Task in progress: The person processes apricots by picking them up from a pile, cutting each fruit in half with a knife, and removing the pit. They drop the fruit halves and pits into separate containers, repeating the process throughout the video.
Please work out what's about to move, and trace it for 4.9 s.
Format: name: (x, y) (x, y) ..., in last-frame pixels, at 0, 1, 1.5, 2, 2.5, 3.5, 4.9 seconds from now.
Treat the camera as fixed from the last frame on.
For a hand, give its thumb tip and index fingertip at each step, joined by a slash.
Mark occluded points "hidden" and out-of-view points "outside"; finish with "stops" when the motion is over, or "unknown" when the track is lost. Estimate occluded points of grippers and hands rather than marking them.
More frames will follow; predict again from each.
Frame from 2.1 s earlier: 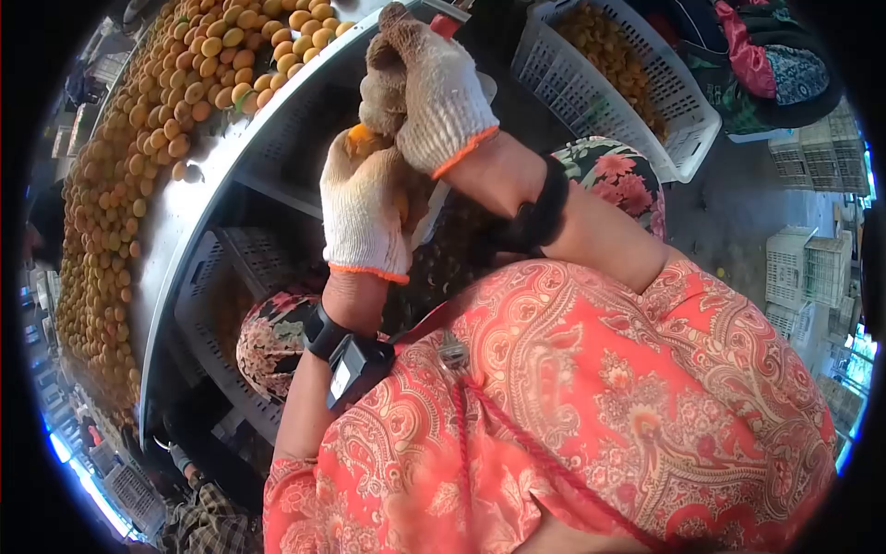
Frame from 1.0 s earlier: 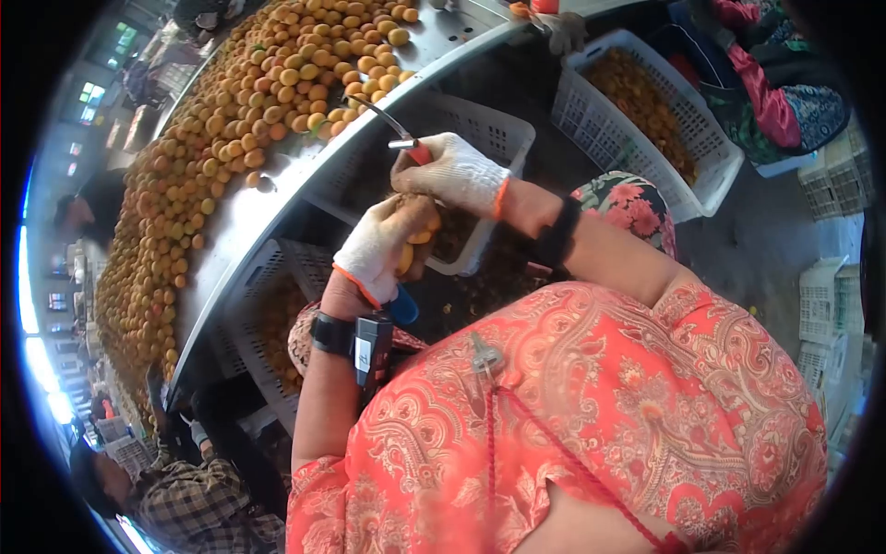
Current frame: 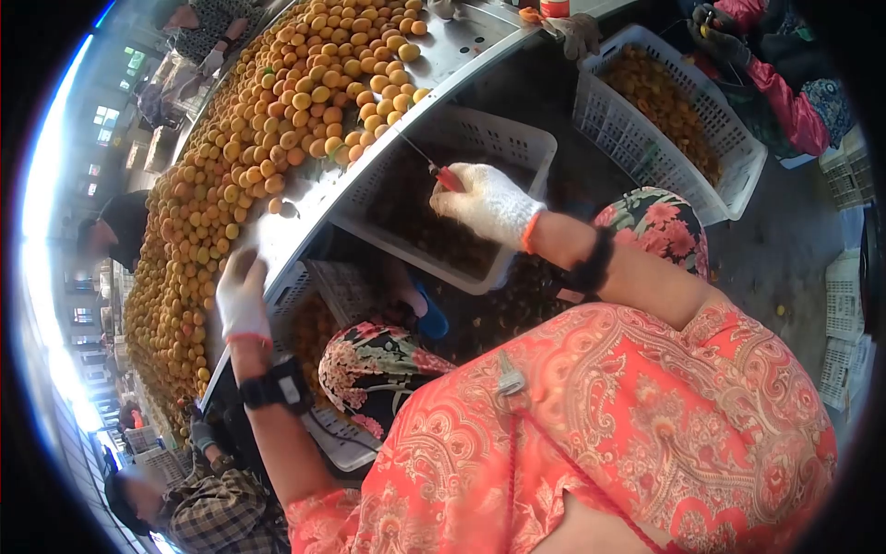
red-handled curved knife: (446, 177) (452, 191) (450, 197) (481, 162) (547, 115) (663, 65) (642, 66)
green leaf: (336, 158) (336, 158) (358, 133) (392, 96) (555, 58) (587, 66) hidden
left hand: (260, 262)/(258, 248) (337, 178)/(333, 169) (336, 170)/(337, 171) (364, 75)/(386, 72) (542, 56)/(544, 48) (591, 100)/(583, 91) (545, 108)/(522, 74)
right hand: (434, 205)/(442, 201) (446, 209)/(454, 198) (456, 219)/(458, 206) (479, 187)/(481, 177) (540, 132)/(551, 130) (648, 61)/(644, 68) (619, 69)/(615, 73)

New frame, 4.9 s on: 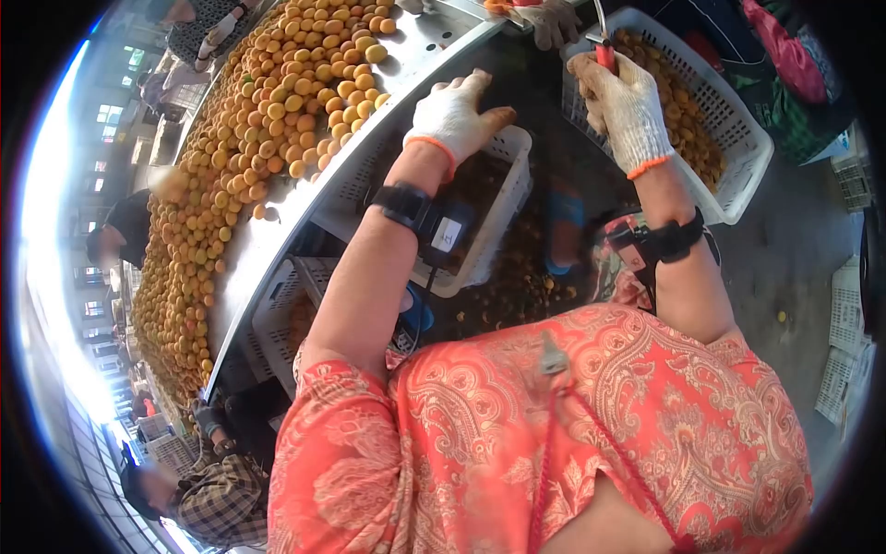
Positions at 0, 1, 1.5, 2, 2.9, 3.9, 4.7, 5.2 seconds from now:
red-handled curved knife: (605, 57) (554, 76) (507, 102) (465, 149) (335, 284) (246, 411) (291, 458) (311, 463)
orange apricot: hidden hidden hidden (216, 290) (169, 416) (182, 440) (227, 453) (236, 448)
left hand: (501, 110)/(477, 74) (313, 173)/(312, 179) (306, 177)/(306, 174) (209, 295)/(208, 278) (164, 419)/(156, 409) (189, 455)/(166, 417) (235, 474)/(207, 426) (244, 470)/(217, 417)
right hand: (575, 63)/(572, 68) (528, 84)/(530, 92) (491, 110)/(493, 121) (450, 162)/(456, 171) (337, 302)/(347, 298) (253, 434)/(270, 414) (300, 484)/(309, 453) (316, 489)/(318, 452)

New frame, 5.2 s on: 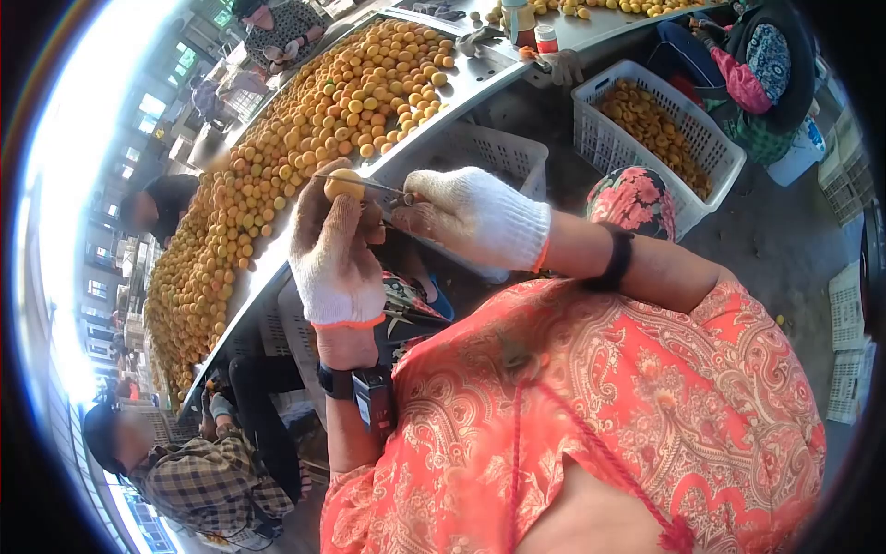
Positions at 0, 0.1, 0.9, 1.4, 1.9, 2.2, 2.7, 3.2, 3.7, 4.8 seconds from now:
red-handled curved knife: (407, 198) (409, 198) (418, 182) (417, 174) (422, 176) (440, 127) (422, 141) (459, 96) (441, 142) (430, 162)
orange apricot: (343, 187) (345, 188) (364, 159) (380, 160) (382, 157) (418, 159) (423, 180) (428, 200) (422, 175) hidden
left hand: (346, 195)/(340, 166) (351, 196)/(343, 166) (354, 160)/(366, 148) (367, 162)/(387, 150) (364, 159)/(381, 150) (409, 158)/(421, 145) (412, 160)/(430, 146) (400, 169)/(433, 174) (443, 178)/(434, 175) (403, 175)/(418, 175)
right hand: (402, 219)/(408, 207) (404, 221)/(414, 208) (408, 205)/(425, 192) (418, 198)/(421, 181) (423, 197)/(431, 190) (421, 141)/(433, 142) (404, 151)/(422, 155) (445, 109)/(447, 140) (419, 159)/(434, 159) (417, 183)/(420, 158)

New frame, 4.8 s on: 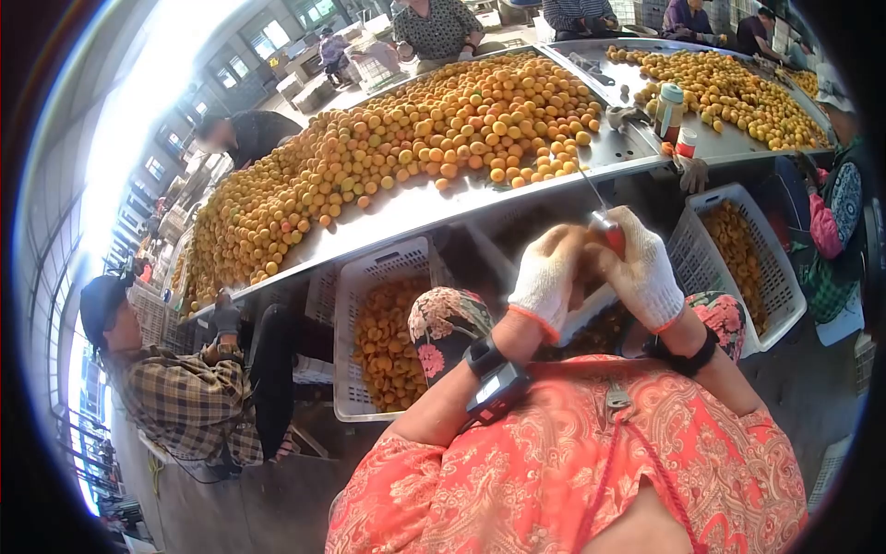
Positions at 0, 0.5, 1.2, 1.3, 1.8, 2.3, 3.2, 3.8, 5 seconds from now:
red-handled curved knife: (612, 233) (589, 252) (639, 212) (661, 204) (715, 198) (709, 195) (676, 212) (666, 204) (627, 216)
orange apricot: hidden hidden (580, 251) (583, 250) (622, 267) (624, 270) (624, 236) (588, 236) hidden
left hand: (577, 229)/(585, 235) (571, 238)/(588, 239) (582, 238)/(594, 222) (589, 241)/(594, 219) (635, 276)/(637, 258) (632, 277)/(634, 267) (636, 236)/(634, 243) (595, 235)/(586, 244) (506, 172)/(502, 168)
right hand: (595, 245)/(604, 225) (586, 267)/(590, 253) (616, 214)/(611, 225) (637, 200)/(629, 217) (699, 165)/(685, 195) (691, 171)/(684, 217) (667, 185)/(668, 212) (651, 192)/(653, 211) (615, 218)/(619, 224)

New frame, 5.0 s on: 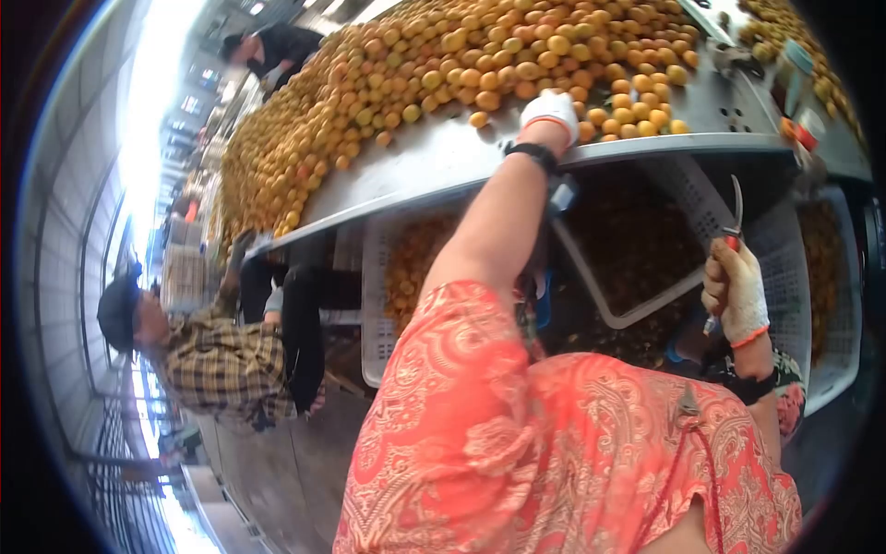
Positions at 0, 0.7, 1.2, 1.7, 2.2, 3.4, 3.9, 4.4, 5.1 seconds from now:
red-handled curved knife: (732, 242) (705, 347) (662, 498) (679, 461) (684, 409) (720, 381) (724, 363) (705, 313) (775, 393)
orange apricot: hidden (559, 311) (620, 485) (657, 461) (693, 417) (708, 350) (677, 373) (661, 363) (638, 349)
left hand: (567, 114)/(562, 105) (558, 344)/(572, 263) (618, 515)/(643, 447) (658, 482)/(672, 436) (691, 432)/(719, 378) (699, 349)/(724, 345) (678, 384)/(697, 310) (654, 329)/(674, 269) (615, 297)/(659, 322)
right hand: (716, 240)/(719, 249) (697, 371)/(683, 341) (625, 530)/(645, 490) (647, 493)/(660, 457) (665, 433)/(687, 400) (702, 421)/(712, 387) (701, 381)/(694, 344) (696, 308)/(676, 303) (745, 385)/(727, 372)

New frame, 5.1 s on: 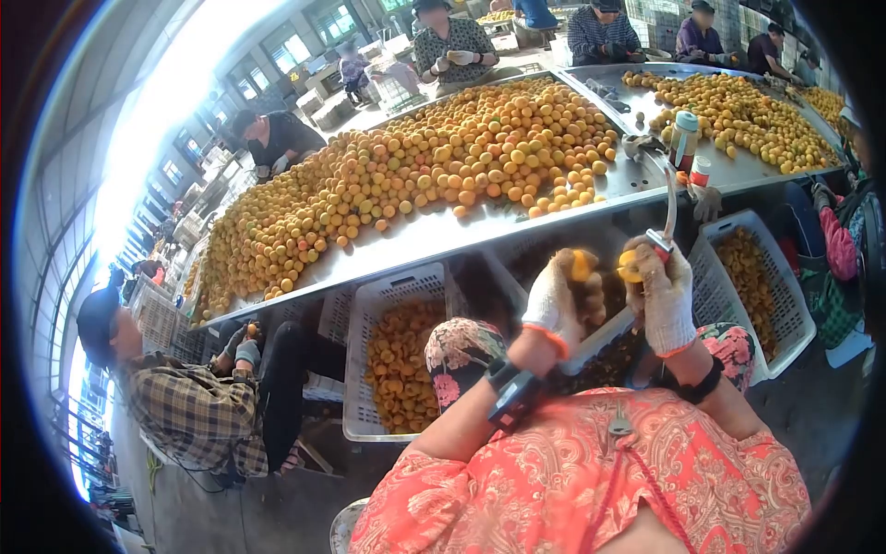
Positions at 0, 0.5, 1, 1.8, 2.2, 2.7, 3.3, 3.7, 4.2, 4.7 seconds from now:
red-handled curved knife: (663, 245) (650, 260) (634, 263) (640, 270) (643, 273) (632, 271) (641, 252) (622, 275) stops
orange apricot: (583, 265) (621, 284) (608, 293) (621, 302) (397, 298) hidden hidden hidden hidden hidden
orange apricot: hidden hidden hidden hidden hidden hidden (585, 210) (601, 240) stops
left hand: (564, 249)/(591, 259) (631, 305)/(630, 290) (602, 261)/(614, 249) (624, 273)/(629, 263) (395, 278)/(388, 278) (534, 208)/(525, 204) (584, 218)/(585, 196) (604, 252)/(601, 226) (611, 251)/(609, 231) (609, 238)/(609, 233)
right hand: (641, 246)/(632, 251) (633, 261)/(627, 268) (617, 273)/(617, 261) (628, 276)/(625, 281) (633, 281)/(639, 274) (623, 276)/(627, 278) (635, 261)/(635, 265) (615, 283)/(617, 283) (615, 285)/(619, 289) (613, 285)/(616, 291)

